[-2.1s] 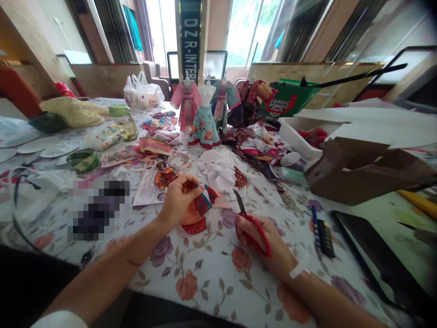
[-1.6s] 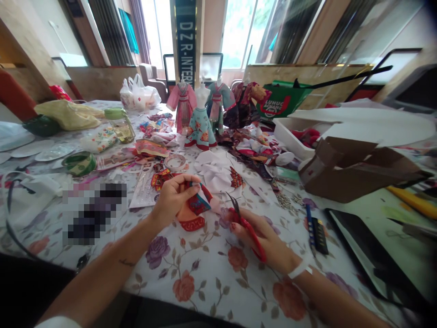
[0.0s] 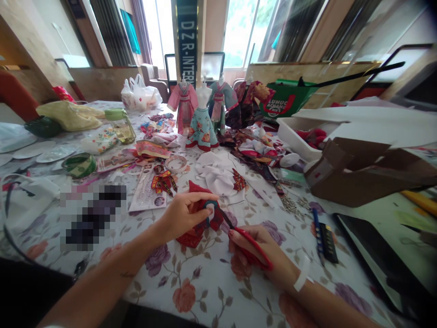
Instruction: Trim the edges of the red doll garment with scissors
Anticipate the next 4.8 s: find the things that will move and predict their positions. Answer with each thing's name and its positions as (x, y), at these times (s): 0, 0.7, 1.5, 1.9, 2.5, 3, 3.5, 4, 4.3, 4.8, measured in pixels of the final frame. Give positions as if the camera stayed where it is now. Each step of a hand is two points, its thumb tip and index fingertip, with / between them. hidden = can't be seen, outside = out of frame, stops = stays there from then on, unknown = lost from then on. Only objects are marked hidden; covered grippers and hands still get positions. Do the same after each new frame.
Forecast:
red doll garment with teal trim: (202, 221) (202, 224) (200, 228) (199, 228) (197, 229) stops
left hand: (213, 209)/(218, 199) (213, 212)/(219, 201) (214, 212)/(218, 202) (214, 213)/(218, 200) (213, 217)/(220, 204) stops
right hand: (228, 234)/(232, 253) (228, 234)/(234, 253) (228, 233)/(239, 253) (226, 237)/(244, 257) (226, 238)/(244, 260) (225, 240)/(246, 261) stops

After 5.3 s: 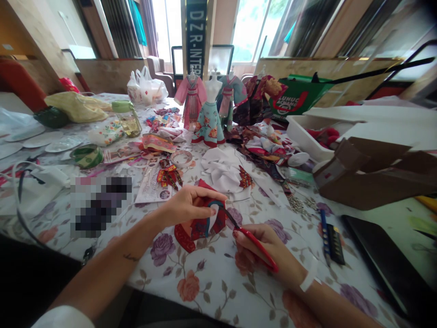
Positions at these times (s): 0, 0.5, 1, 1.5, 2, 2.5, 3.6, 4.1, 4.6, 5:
red doll garment with teal trim: (201, 223) (201, 223) (201, 224) (200, 223) (198, 225) (197, 230) (196, 229) (200, 223) (213, 260) (231, 221)
red-handled scissors: (247, 236) (247, 235) (246, 236) (247, 236) (247, 237) (248, 239) (246, 239) (251, 234) (253, 222) (269, 211)
right hand: (233, 235)/(249, 257) (233, 234)/(250, 256) (233, 231)/(250, 257) (232, 237)/(250, 258) (232, 238)/(251, 259) (233, 239)/(253, 263) (234, 235)/(255, 262) (238, 229)/(252, 252) (233, 232)/(241, 225) (249, 211)/(256, 214)

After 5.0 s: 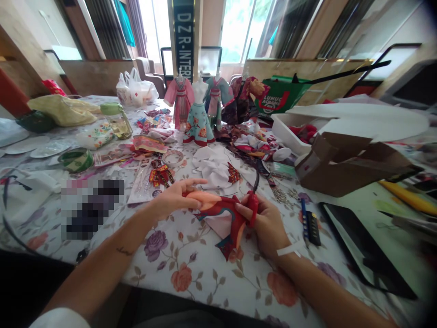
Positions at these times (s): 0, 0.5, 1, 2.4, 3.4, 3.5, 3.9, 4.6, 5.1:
red doll garment with teal trim: (220, 213) (223, 210) (225, 213) (225, 215) (210, 205) stops
red-handled scissors: (253, 201) (255, 199) (258, 200) (261, 203) (236, 217) (236, 217) (234, 226) stops
left hand: (203, 205)/(208, 183) (208, 205)/(205, 205) (212, 205)/(209, 201) (221, 213)/(225, 207) (205, 190)/(209, 182) (205, 189)/(209, 182) (208, 193)/(209, 185) (209, 196)/(209, 187) (210, 197)/(210, 187)
right hand: (235, 203)/(242, 206) (237, 200)/(242, 203) (239, 198)/(245, 202) (239, 201)/(244, 203) (226, 214)/(233, 227) (227, 212)/(231, 229) (225, 218)/(231, 236) (223, 217)/(228, 236) (222, 221)/(230, 236)

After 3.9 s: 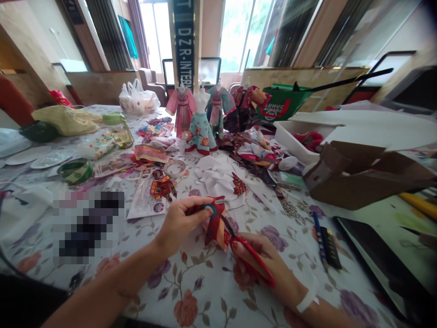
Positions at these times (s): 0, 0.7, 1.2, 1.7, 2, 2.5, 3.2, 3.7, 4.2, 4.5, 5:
left hand: (213, 210)/(214, 200) (214, 213)/(214, 202) (216, 214)/(215, 203) (217, 216)/(216, 203) (217, 216)/(216, 204) (215, 215)/(216, 203) (216, 216)/(217, 205) (217, 218)/(218, 205) (216, 217)/(217, 204) (218, 219)/(219, 206) (217, 219)/(219, 208)

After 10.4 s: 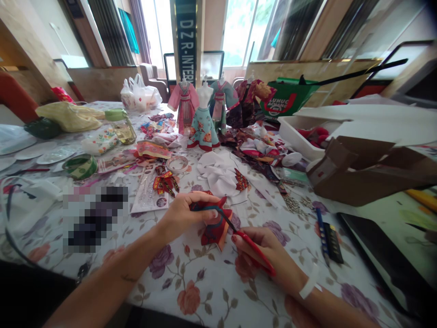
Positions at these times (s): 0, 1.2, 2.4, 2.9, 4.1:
left hand: (218, 214)/(219, 200) (218, 217)/(220, 201) (216, 224)/(221, 208) (217, 228)/(223, 209) (217, 229)/(225, 211)
right hand: (232, 239)/(249, 258) (233, 239)/(249, 257) (231, 249)/(253, 260) stops

